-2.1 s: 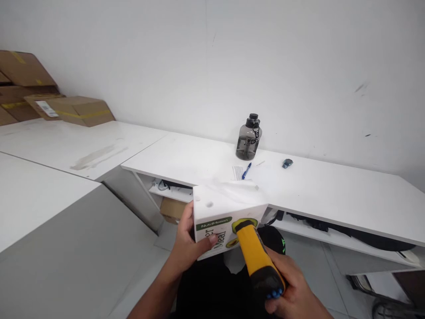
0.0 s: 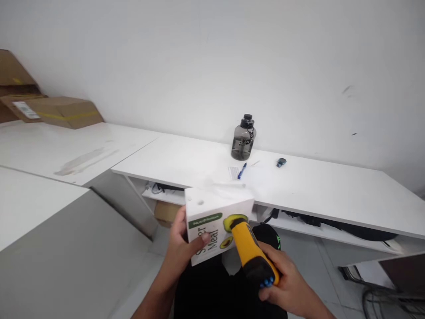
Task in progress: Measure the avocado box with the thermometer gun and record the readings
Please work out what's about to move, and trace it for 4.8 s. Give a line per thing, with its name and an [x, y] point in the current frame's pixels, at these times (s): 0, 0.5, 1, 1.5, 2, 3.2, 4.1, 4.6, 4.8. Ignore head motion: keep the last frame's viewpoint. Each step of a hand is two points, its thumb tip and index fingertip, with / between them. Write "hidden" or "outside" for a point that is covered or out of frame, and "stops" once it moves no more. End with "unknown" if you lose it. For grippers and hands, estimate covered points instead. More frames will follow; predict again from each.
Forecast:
white avocado box: [216, 222] [188, 170] [188, 164] [189, 159] [193, 150] stops
yellow thermometer gun: [253, 257] [269, 224] [265, 217] [293, 181] [285, 175] stops
blue pen: [242, 171] [242, 171] [242, 171] [242, 171] [242, 171] [253, 173] stops
left hand: [206, 233]/[194, 208] [195, 177]/[174, 170] unknown
right hand: [258, 301]/[244, 248] [257, 233]/[258, 226] [252, 226]/[255, 222] [284, 187]/[289, 184] [280, 176]/[287, 174] [242, 166]/[240, 174] [240, 171]/[239, 177] stops

